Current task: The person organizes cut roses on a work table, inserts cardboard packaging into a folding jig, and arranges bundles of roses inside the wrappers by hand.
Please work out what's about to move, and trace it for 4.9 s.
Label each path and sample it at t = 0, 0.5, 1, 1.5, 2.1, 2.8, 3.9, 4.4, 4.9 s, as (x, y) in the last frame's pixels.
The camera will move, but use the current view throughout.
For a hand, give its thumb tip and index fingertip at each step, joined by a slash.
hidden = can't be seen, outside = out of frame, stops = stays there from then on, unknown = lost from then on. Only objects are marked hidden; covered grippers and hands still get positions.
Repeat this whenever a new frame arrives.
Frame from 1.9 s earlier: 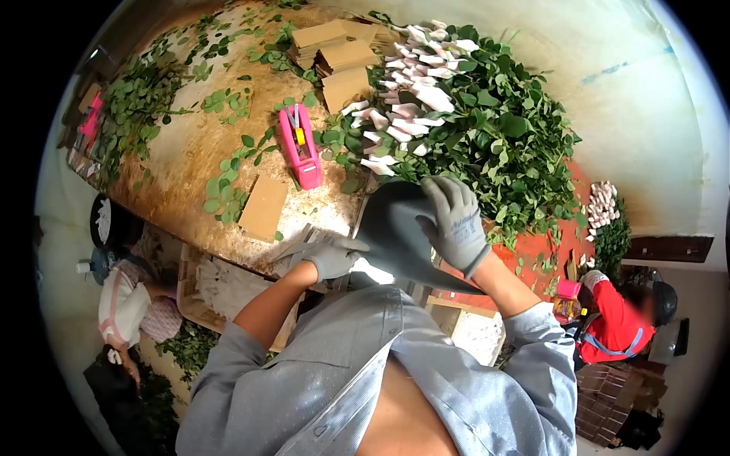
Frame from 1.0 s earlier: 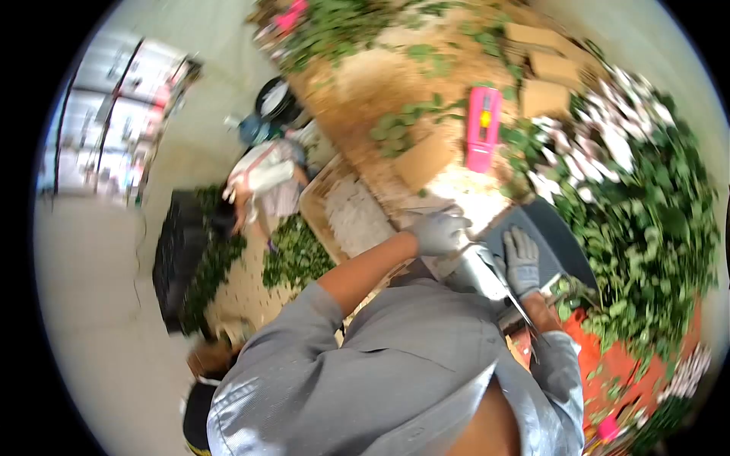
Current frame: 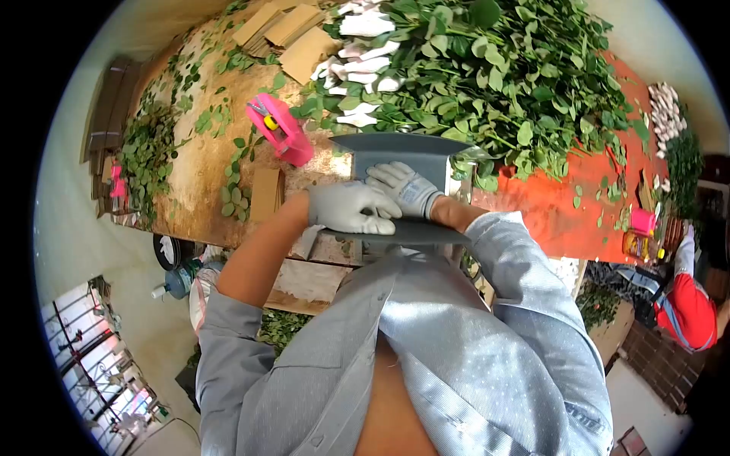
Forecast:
brown cardboard insert: (266, 194) (266, 194) (266, 194) (266, 194) (267, 186) (372, 197) (383, 184) stops
left hand: (390, 231)/(394, 216) (399, 236)/(400, 221) (428, 152)/(425, 141) (394, 240)/(390, 231) (277, 200)/(242, 186) (364, 199)/(373, 195) (349, 221)/(360, 202) (346, 208)/(362, 199) (364, 201)/(373, 187)
right hand: (382, 205)/(370, 179) (389, 198)/(370, 181) (385, 209)/(381, 191) (384, 208)/(371, 180) (383, 206)/(369, 179) (385, 204)/(373, 172) (393, 186)/(398, 184) (391, 185)/(397, 183) (396, 182)/(401, 180)

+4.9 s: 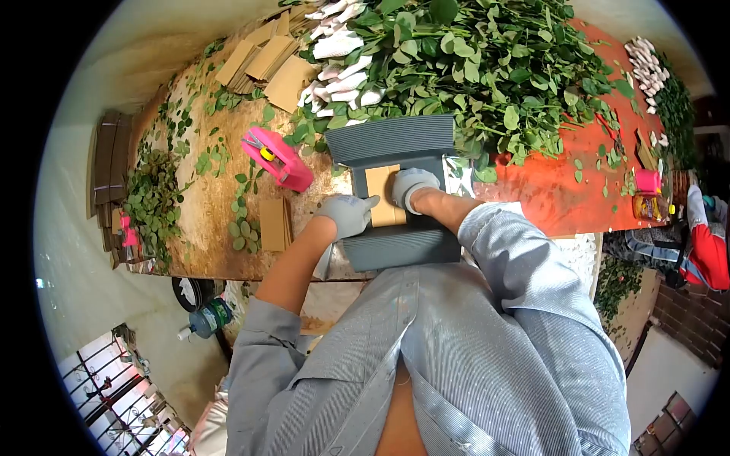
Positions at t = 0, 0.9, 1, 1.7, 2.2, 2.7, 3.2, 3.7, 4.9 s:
leafy long-stem rose: hidden hidden (458, 42) hidden (469, 184) (465, 192) (464, 204) (468, 203) (473, 208)
white foam bud sleeve: hidden hidden hidden hidden (356, 201) (369, 190) (380, 226) hidden (300, 205)
left hand: (368, 214)/(375, 199) (366, 218)/(373, 203) (366, 218)/(373, 203) (364, 217)/(375, 201) (363, 212)/(371, 203) (360, 216)/(374, 203) (372, 224)/(365, 220) (305, 230)/(301, 226) (382, 245)/(389, 231)
right hand: (397, 190)/(401, 188) (443, 34)/(438, 21) (459, 38)/(458, 25) unknown

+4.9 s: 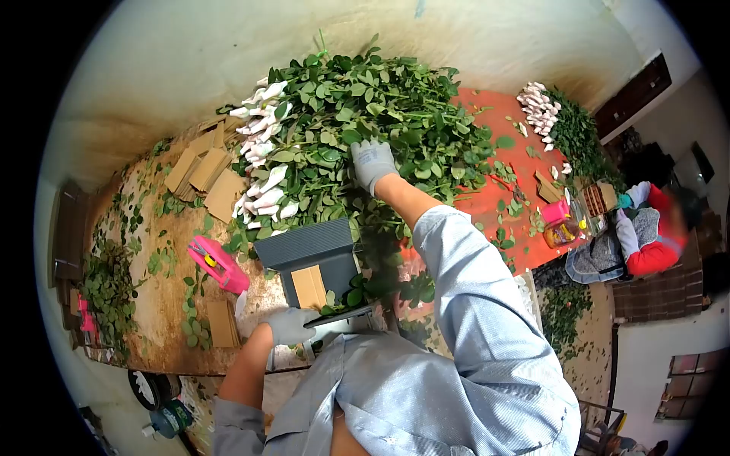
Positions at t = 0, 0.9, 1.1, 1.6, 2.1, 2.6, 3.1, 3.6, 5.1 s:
leafy long-stem rose: (365, 148) (374, 94) (362, 79) (343, 111) (396, 267) (375, 272) (368, 277) stops
white foam bud sleeve: hidden (271, 114) (270, 111) (203, 165) (305, 297) (297, 300) (288, 304) (304, 305) (278, 292)
left hand: (312, 331)/(317, 321) (313, 332)/(316, 326) (314, 333)/(316, 327) (314, 335)/(313, 329) (317, 334)/(317, 323) (316, 334)/(317, 321) (295, 305)/(297, 300) (293, 310)/(290, 305) (318, 341)/(319, 310)
right hand: (360, 160)/(359, 151) (369, 100)/(362, 83) (359, 85)/(348, 72) (346, 115)/(340, 105) (407, 275)/(405, 267) (323, 285)/(317, 277) (326, 296)/(315, 290) stops

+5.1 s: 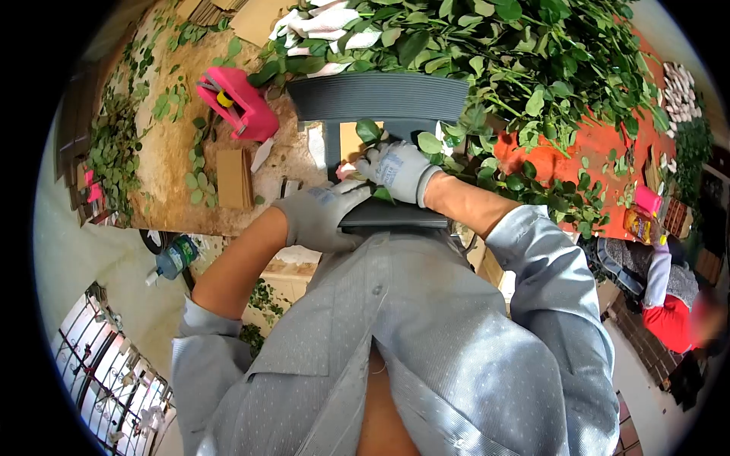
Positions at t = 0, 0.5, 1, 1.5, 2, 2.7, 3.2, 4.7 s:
leafy long-stem rose: (454, 169) (474, 168) (464, 165) (468, 156) (458, 158) (470, 162) (462, 174) (462, 174)
right hand: (377, 173)/(363, 162) (451, 175)/(449, 163) (460, 182)/(451, 169) (469, 172)/(462, 158) (381, 165)/(372, 154) (379, 177)/(360, 166) (440, 35)/(434, 14) (639, 126)/(641, 82)

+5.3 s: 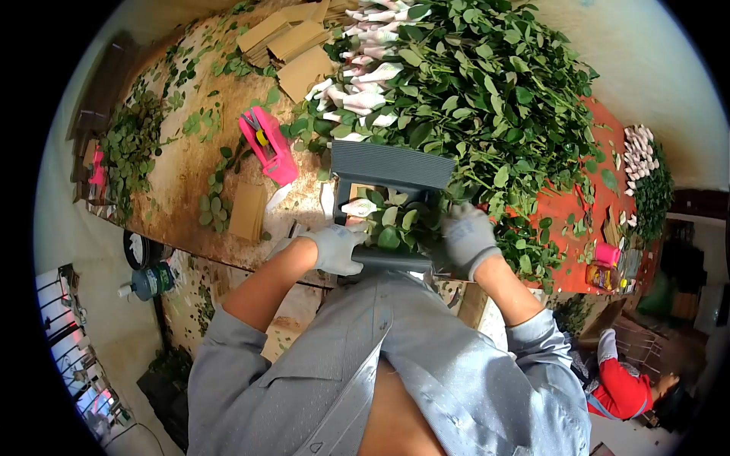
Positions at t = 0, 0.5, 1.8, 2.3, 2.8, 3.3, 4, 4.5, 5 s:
white foam bud sleeve: (359, 207) (356, 211) (326, 213) (327, 201) stops
left hand: (356, 268)/(361, 238) (361, 270)/(365, 236) (325, 219)/(322, 207) (354, 276)/(354, 251) (362, 254)/(360, 233) (362, 257)/(362, 232) (350, 271)/(358, 226) stops
right hand: (451, 230)/(448, 225) (380, 212)/(376, 203) (383, 209)/(373, 195) (377, 217)/(368, 196) (374, 214)/(367, 201) (374, 216)/(369, 202) (434, 221)/(436, 210) (491, 144)/(491, 135) (471, 79)/(468, 78)

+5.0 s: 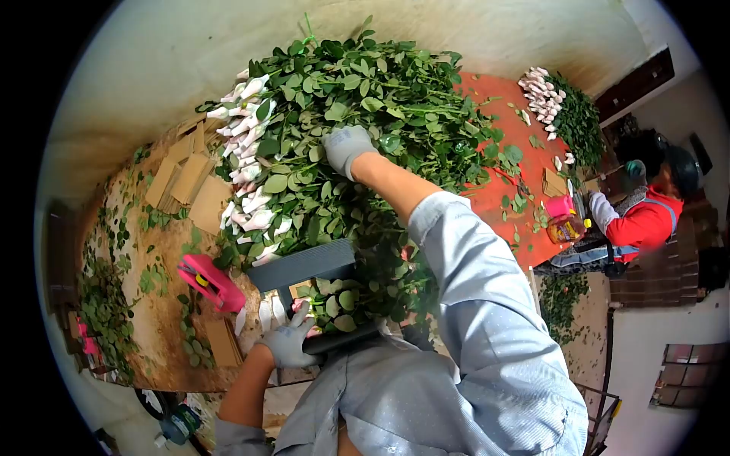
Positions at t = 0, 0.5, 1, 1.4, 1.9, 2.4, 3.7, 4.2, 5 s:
leafy long-stem rose: (348, 131) (414, 13) outside (317, 98) (327, 80) (484, 66) (372, 272) stops
white foam bud sleeve: hidden outside (273, 52) (239, 96) (246, 89) outside (290, 297) (293, 293) (248, 297)
left hand: (317, 358)/(311, 323) (319, 361)/(312, 327) (318, 360)/(311, 325) (314, 360)/(308, 322) (318, 361)/(310, 326) (319, 361)/(311, 325) (319, 361)/(310, 320) (293, 305)/(286, 288) (302, 325)/(304, 304)
right hand: (333, 149)/(332, 146) (445, 25)/(445, 20) (355, 11)/(347, 4) (326, 116)/(327, 105) (323, 112)/(330, 80) (479, 88)/(475, 74) (321, 302)/(310, 289) (317, 291)/(305, 282) (316, 293)/(306, 283)

